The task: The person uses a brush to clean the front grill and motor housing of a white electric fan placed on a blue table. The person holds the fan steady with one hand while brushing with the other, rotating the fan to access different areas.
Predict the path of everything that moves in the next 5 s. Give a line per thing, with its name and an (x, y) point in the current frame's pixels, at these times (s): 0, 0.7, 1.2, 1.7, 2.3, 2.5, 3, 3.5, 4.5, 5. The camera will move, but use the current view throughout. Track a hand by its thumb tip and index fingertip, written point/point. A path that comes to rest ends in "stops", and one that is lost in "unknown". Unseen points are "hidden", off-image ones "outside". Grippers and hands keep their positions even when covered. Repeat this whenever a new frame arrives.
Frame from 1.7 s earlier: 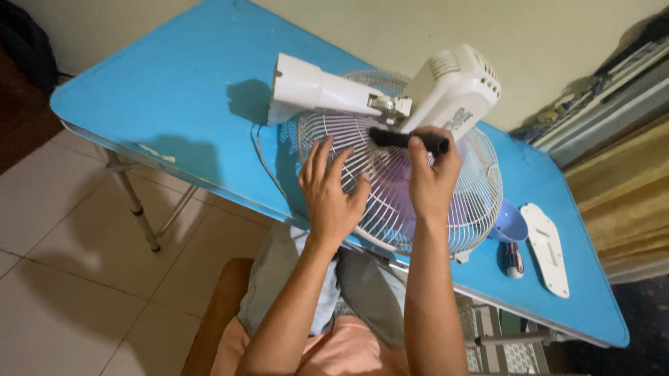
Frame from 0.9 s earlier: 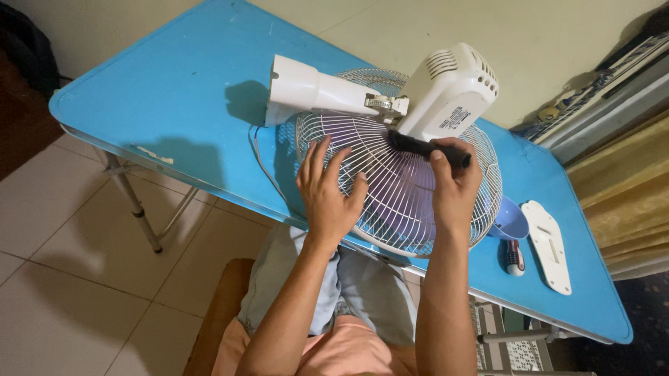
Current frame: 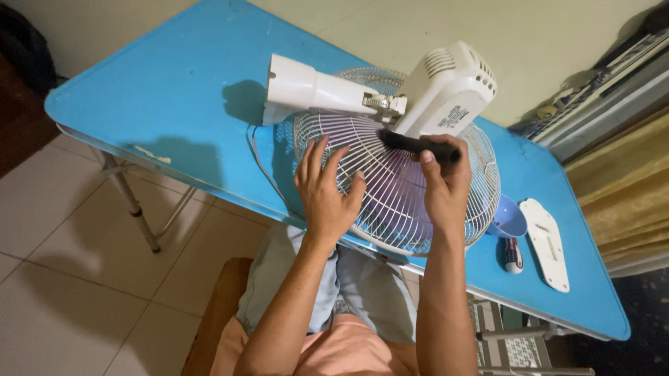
white electric fan: (400, 147) (401, 147) (401, 149) (401, 146) (398, 147) (395, 147) (400, 142) (404, 142) (409, 136) (407, 133)
black brush: (420, 146) (417, 148) (447, 161) (442, 163) (452, 158) (448, 163) (452, 164) (444, 162) (459, 160) (461, 157)
left hand: (358, 174)/(346, 148) (358, 174)/(345, 148) (359, 174)/(346, 148) (358, 175)/(346, 149) (363, 173)/(342, 142) (358, 168)/(338, 138) (378, 176)/(354, 147) (358, 157)/(340, 128) (355, 158)/(339, 134) (386, 183)/(363, 150)
right hand: (426, 152)/(433, 139) (429, 154)/(436, 142) (458, 159)/(467, 151) (459, 173)/(466, 158) (475, 163)/(475, 150) (474, 164)/(471, 151) (480, 166)/(478, 154) (469, 160)/(466, 148) (483, 169)/(485, 154) (490, 160)/(485, 148)

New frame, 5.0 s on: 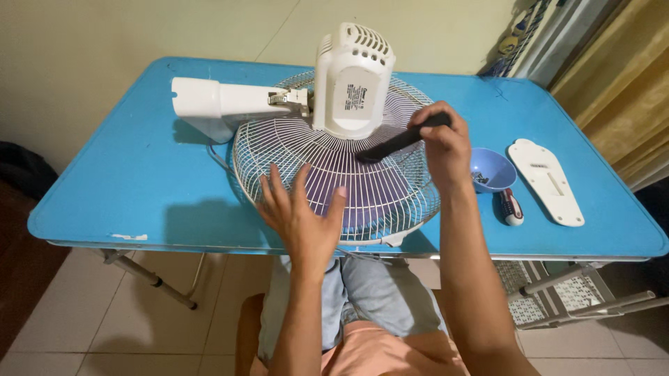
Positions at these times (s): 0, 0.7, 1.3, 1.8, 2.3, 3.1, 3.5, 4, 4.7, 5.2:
white electric fan: (340, 138) (350, 140) (356, 137) (362, 137) (358, 136) (359, 136) (360, 135) (360, 137) (365, 133) (369, 134)
black brush: (402, 139) (385, 155) (386, 143) (399, 149) (401, 144) (390, 139) (388, 143) (383, 150) (378, 139) (381, 138)
left hand: (338, 191)/(305, 169) (293, 182)/(281, 151) (295, 176)/(280, 149) (325, 186)/(291, 161) (322, 198)/(300, 176) (283, 179)/(276, 157) (281, 170)/(267, 146) (325, 184)/(302, 157) (311, 180)/(296, 145) (305, 174)/(297, 141)
right hand: (430, 133)/(423, 122) (406, 148)/(402, 135) (407, 139)/(404, 129) (425, 145)/(421, 133) (428, 137)/(425, 127) (410, 122)/(407, 115) (408, 131)/(406, 124) (406, 133)/(402, 128) (396, 133)/(394, 123) (394, 131)/(393, 124)

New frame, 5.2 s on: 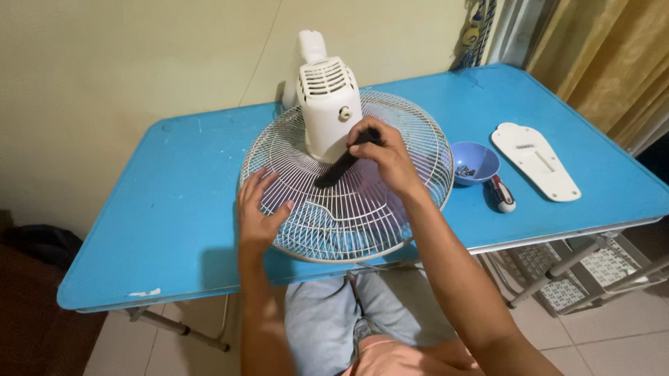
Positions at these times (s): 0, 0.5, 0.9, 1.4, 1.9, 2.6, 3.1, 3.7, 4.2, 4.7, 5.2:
black brush: (347, 159) (345, 157) (352, 163) (361, 159) (360, 171) (363, 165) (365, 161) (367, 161) (371, 160) (371, 169) (362, 158)
left hand: (290, 205)/(276, 176) (279, 200)/(273, 168) (291, 199)/(280, 178) (323, 210)/(307, 193) (321, 211)/(307, 196) (320, 211)/(306, 195) (320, 211)/(307, 195) (321, 210)/(307, 194) (321, 211)/(309, 196) (320, 212)/(308, 196) (308, 213)/(301, 194)
right hand: (357, 150)/(354, 143) (354, 147)/(353, 141) (366, 156)/(362, 147) (379, 149)/(376, 141) (378, 160)/(372, 151) (382, 153)/(378, 144) (382, 152)/(379, 144) (386, 149)/(384, 140) (390, 150)/(387, 143) (389, 154)/(384, 147) (374, 145)/(371, 138)

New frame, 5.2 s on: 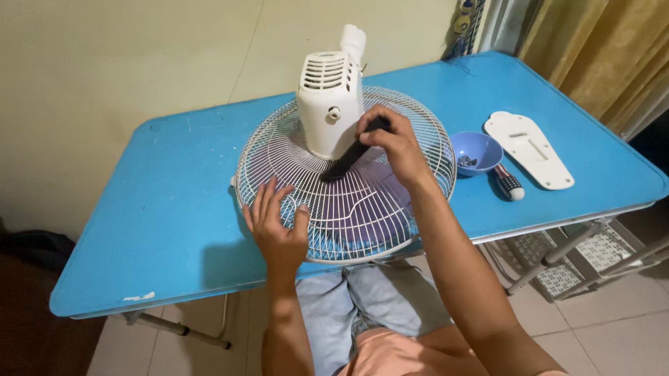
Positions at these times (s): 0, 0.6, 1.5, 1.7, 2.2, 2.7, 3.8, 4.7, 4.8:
black brush: (354, 153) (344, 154) (338, 160) (342, 156) (348, 165) (345, 160) (362, 163) (376, 156) (376, 159)
left hand: (301, 210)/(293, 191) (281, 203)/(276, 183) (267, 202)/(267, 179) (265, 200)/(266, 178) (296, 215)/(289, 197) (284, 207)/(281, 197) (279, 204)/(278, 196) (287, 200)/(286, 183) (316, 200)/(310, 184)
right hand: (367, 138)/(364, 132) (357, 138)/(355, 133) (345, 146)/(343, 143) (349, 145)/(348, 141) (362, 156)/(354, 147) (353, 152)/(349, 146) (375, 153)/(373, 147) (395, 142)/(391, 137) (397, 145)/(393, 139)

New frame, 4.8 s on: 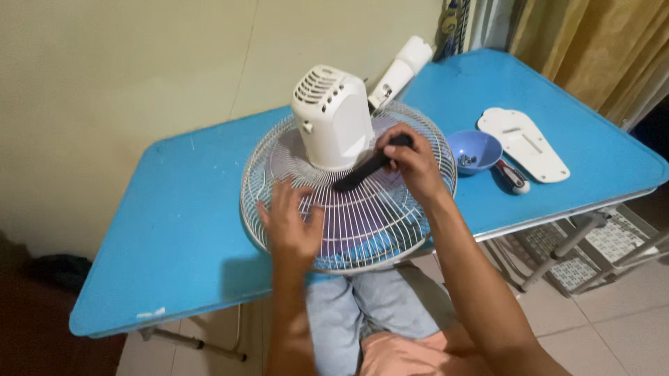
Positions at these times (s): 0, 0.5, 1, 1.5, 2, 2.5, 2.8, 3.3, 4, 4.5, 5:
white electric fan: (344, 165) (343, 168) (338, 163) (334, 166) (334, 171) (332, 174) (335, 176) (335, 178) (334, 176) (333, 169) (332, 171)
black brush: (372, 165) (374, 164) (383, 153) (375, 154) (368, 154) (361, 153) (361, 159) (363, 158) (374, 151) (366, 142) (368, 153)
left hand: (317, 208)/(310, 193) (324, 211)/(319, 190) (324, 210)/(318, 191) (326, 207)/(320, 187) (326, 206)/(320, 186) (327, 207)/(320, 187) (327, 207)/(321, 187) (327, 208)/(319, 189) (326, 209)/(318, 193) (308, 201)/(298, 189) (301, 202)/(293, 191)
right hand: (392, 149)/(388, 144) (396, 143)/(391, 138) (393, 152)/(388, 136) (383, 155)/(377, 137) (368, 148)/(364, 137) (364, 146)/(358, 137) (362, 152)/(356, 143) (364, 152)/(360, 141) (384, 142)/(374, 133) (374, 133)/(366, 126) (376, 143)/(368, 137)

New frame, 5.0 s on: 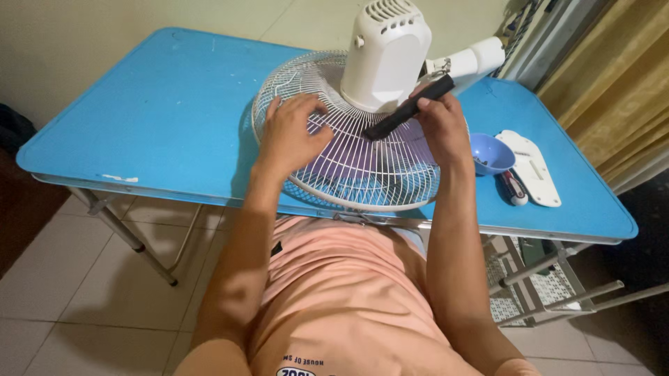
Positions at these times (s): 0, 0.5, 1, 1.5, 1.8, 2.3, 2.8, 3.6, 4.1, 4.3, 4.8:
black brush: (410, 108) (412, 101) (414, 101) (420, 103) (421, 108) (426, 102) (413, 104) (420, 107) (430, 106) (431, 106) (438, 109)
left hand: (327, 126)/(323, 112) (328, 129)/(324, 116) (324, 130)/(322, 118) (324, 130)/(322, 118) (324, 131)/(322, 119) (323, 131)/(320, 118) (310, 118)/(311, 107) (349, 134)/(342, 116) (342, 135)/(337, 118) stops
right hand: (424, 100)/(417, 92) (425, 97)/(420, 90) (427, 94)/(423, 89) (432, 95)/(427, 89) (433, 99)/(426, 92) (441, 95)/(437, 89) (425, 96)/(423, 90) (433, 101)/(427, 93) (443, 100)/(438, 93) (445, 101)/(439, 93) (451, 96)/(446, 95)

